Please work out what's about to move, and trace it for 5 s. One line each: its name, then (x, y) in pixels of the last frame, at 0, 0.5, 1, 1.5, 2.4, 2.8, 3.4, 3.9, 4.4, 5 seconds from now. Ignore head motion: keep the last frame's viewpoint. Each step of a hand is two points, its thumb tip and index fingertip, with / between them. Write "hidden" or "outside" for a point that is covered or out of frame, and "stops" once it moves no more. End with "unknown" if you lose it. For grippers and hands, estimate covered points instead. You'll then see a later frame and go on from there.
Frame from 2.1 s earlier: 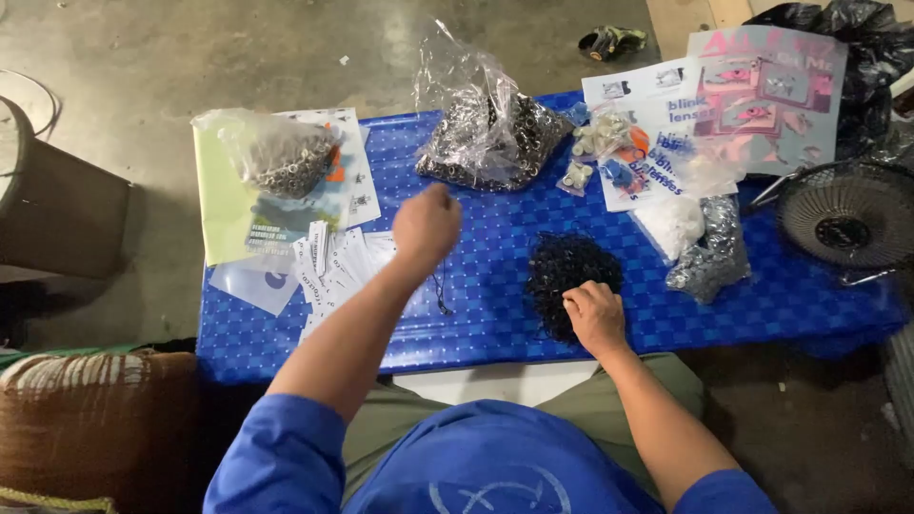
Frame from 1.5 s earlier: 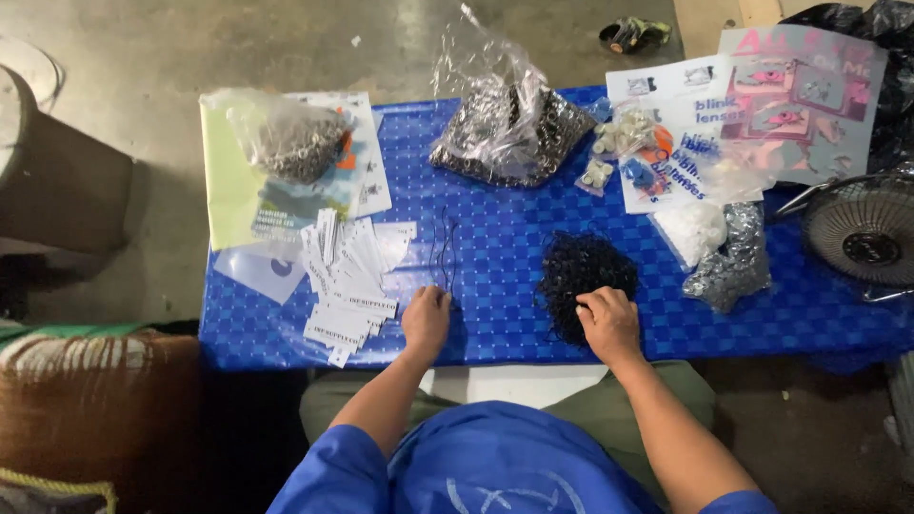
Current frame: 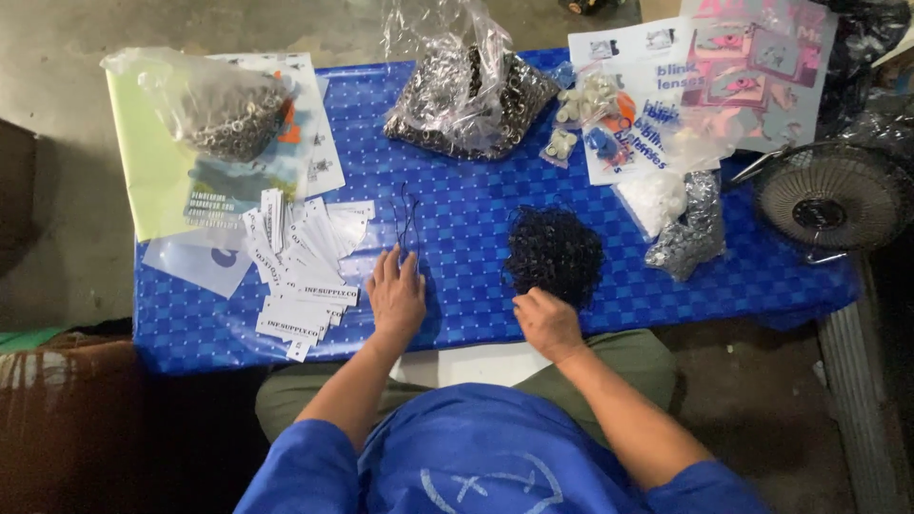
thin black string: hidden hidden (541, 287) (545, 273) (544, 268) (411, 244) (403, 230) (400, 247) (400, 245) (400, 239)
left hand: (420, 279)/(412, 256) (490, 295)/(493, 285) (541, 293)/(540, 283) (541, 276)/(538, 269) (544, 254)/(539, 250) (421, 188)/(419, 187) (406, 265)/(404, 265) (408, 300)/(404, 295) (413, 309)/(401, 289) (415, 304)/(409, 280)
right hand: (515, 310)/(517, 305) (529, 288)/(530, 295) (538, 285)/(543, 278) (549, 279)/(553, 265) (535, 284)/(543, 289) (537, 287)/(538, 290) stops

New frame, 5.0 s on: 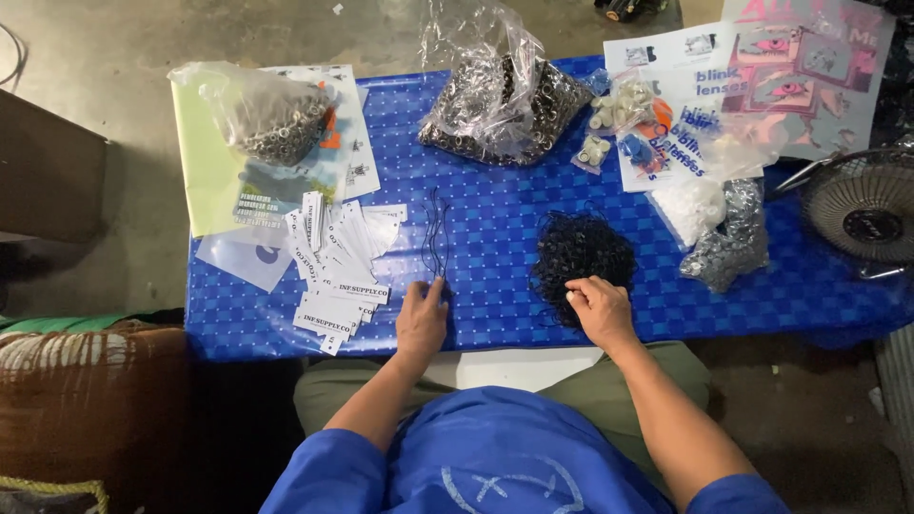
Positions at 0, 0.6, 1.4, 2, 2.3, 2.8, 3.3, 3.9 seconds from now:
tangled bundle of black strings: (583, 264) (583, 264) (583, 264) (555, 262) (537, 285) (557, 280) stops
left hand: (444, 304)/(438, 280) (461, 276)/(442, 247) (498, 307)/(497, 292) (516, 308)/(512, 286) (501, 309)/(498, 284) (502, 328)/(499, 322) (503, 324)/(500, 306) (516, 313)/(516, 307)
right hand: (569, 296)/(569, 290) (572, 299)/(571, 293) (536, 291)/(546, 296) (562, 292)/(561, 266) (575, 286)/(550, 276) (538, 317)/(535, 311) (524, 307)/(530, 308) (526, 311)/(523, 318)

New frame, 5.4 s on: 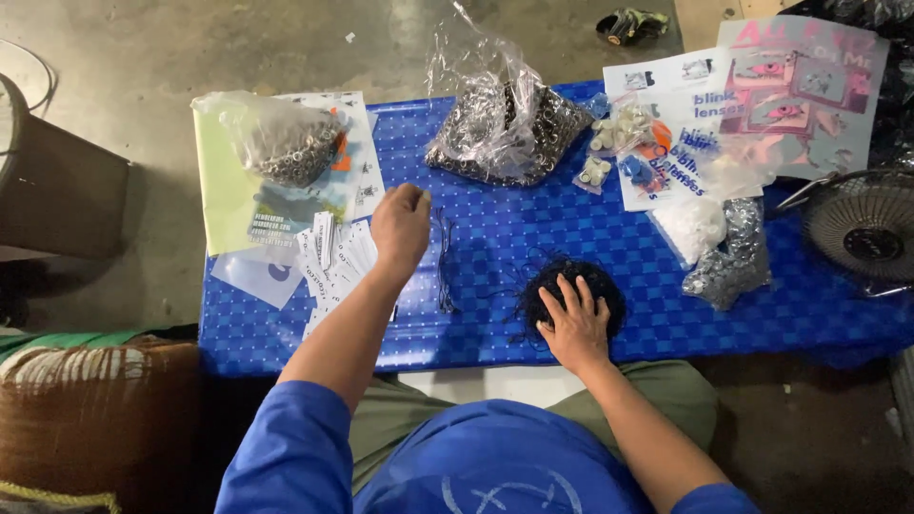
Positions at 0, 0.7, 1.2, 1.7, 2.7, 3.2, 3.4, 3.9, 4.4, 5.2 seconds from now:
thin black string: hidden hidden hidden (528, 299) (441, 250) (443, 251) (444, 260) hidden hidden hidden
left hand: (427, 196)/(423, 202) (447, 298)/(441, 303) (508, 327)/(500, 316) (529, 317)/(521, 314) (434, 203)/(430, 200) (448, 294)/(442, 294) (455, 311)/(447, 311) (513, 341)/(509, 332) (525, 325)/(518, 323) (528, 306)/(532, 304)
right hand: (539, 322)/(542, 292) (537, 320)/(539, 289) (543, 326)/(540, 292) (528, 318)/(522, 309) (555, 315)/(556, 314) (554, 315)/(554, 309) (553, 316)/(552, 311) (551, 317)/(550, 308) (532, 326)/(528, 308) (557, 315)/(563, 316)

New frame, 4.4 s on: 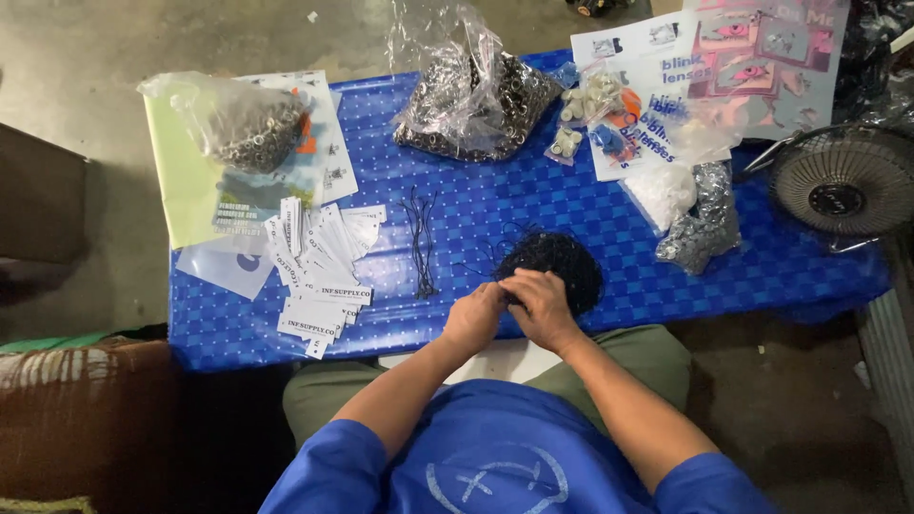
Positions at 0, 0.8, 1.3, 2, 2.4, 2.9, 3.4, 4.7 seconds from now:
tangled bundle of black strings: (550, 273) (550, 273) (550, 273) (550, 273) (550, 273) (533, 274) (544, 272) (515, 251)
thin black string: (503, 286) (512, 276) (500, 265) (408, 231) (415, 233) hidden hidden hidden
left hand: (501, 305)/(494, 303) (500, 284)/(504, 282) (476, 270)/(487, 264) (391, 194)/(394, 194) (416, 274)/(418, 274) (449, 298)/(444, 283) (531, 286)/(530, 260) (504, 261)/(503, 245)
right hand: (508, 305)/(503, 287) (532, 292)/(538, 292) (532, 292)/(535, 284) (533, 292)/(545, 260) (535, 290)/(546, 258) (549, 287)/(550, 270) (560, 258)/(555, 250) (532, 295)/(539, 297)

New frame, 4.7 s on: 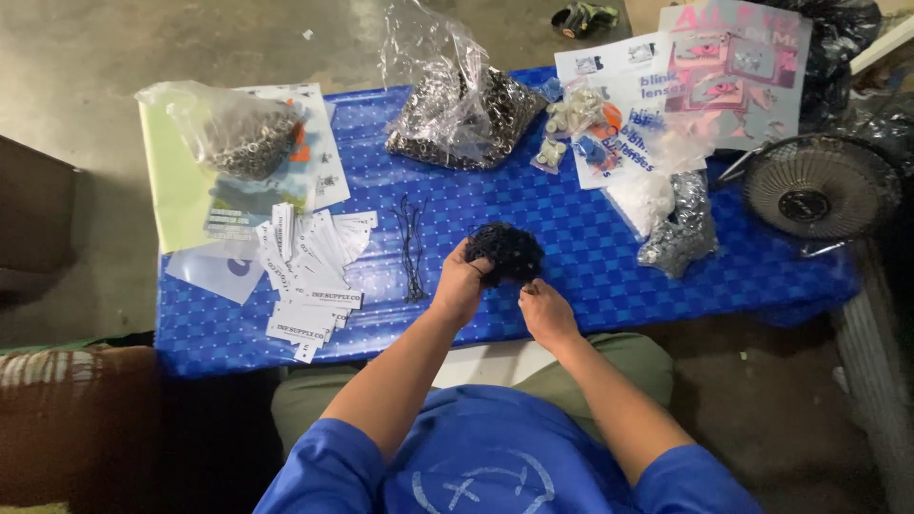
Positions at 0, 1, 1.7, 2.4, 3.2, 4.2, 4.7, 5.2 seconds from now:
tangled bundle of black strings: (504, 254) (515, 275) (515, 275) (515, 275) (515, 275) (512, 272) (523, 280) (536, 286)
thin black string: (524, 286) (546, 263) (515, 274) (471, 258) (409, 233) hidden hidden hidden
left hand: (494, 264)/(493, 248) (533, 285)/(539, 281) (515, 270)/(512, 273) (450, 235)/(443, 243) (402, 214)/(397, 222) (453, 307)/(444, 300) (484, 306)/(478, 291) (519, 294)/(515, 266)
right hand: (521, 299)/(528, 302) (563, 246)/(553, 242) (521, 274)/(515, 277) (518, 308)/(515, 313) (516, 308)/(507, 306) (495, 305)/(511, 261) (532, 296)/(535, 263) (534, 288)/(535, 268)

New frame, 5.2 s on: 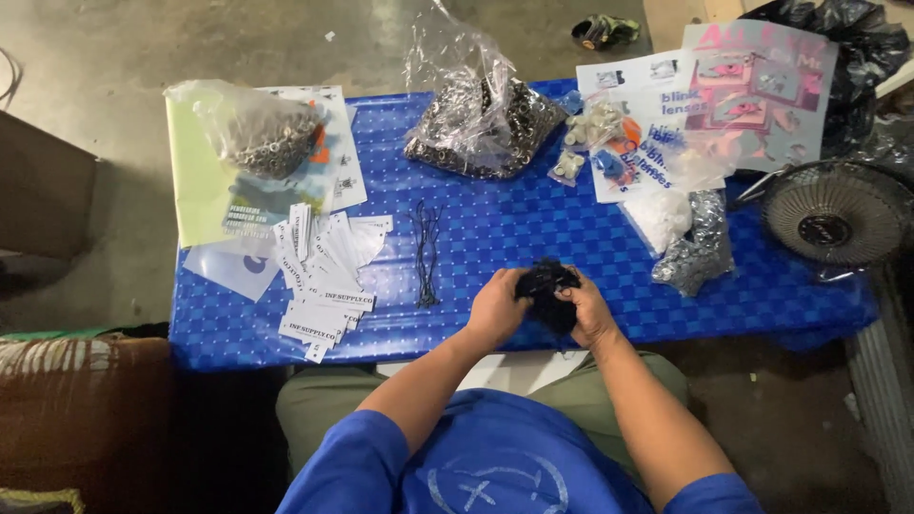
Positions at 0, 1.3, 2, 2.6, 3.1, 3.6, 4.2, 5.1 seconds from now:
tangled bundle of black strings: (547, 294) (544, 302) (542, 304) (526, 301) (528, 294) (525, 295) (529, 296) (519, 293)
thin black string: hidden hidden hidden hidden hidden (503, 301) (512, 265) (438, 249)
left hand: (530, 301)/(526, 273) (507, 279)/(510, 280) (531, 299)/(529, 287) (495, 297)/(497, 300) (502, 305)/(502, 308) (494, 291)/(497, 294) (509, 250)/(509, 256) (446, 222)/(443, 223)
right hand: (546, 296)/(547, 276) (560, 293)/(557, 288) (541, 299)/(542, 296) (538, 300)/(538, 286) (516, 300)/(511, 284) (535, 287)/(534, 274) (575, 287)/(572, 277) (522, 299)/(527, 271)

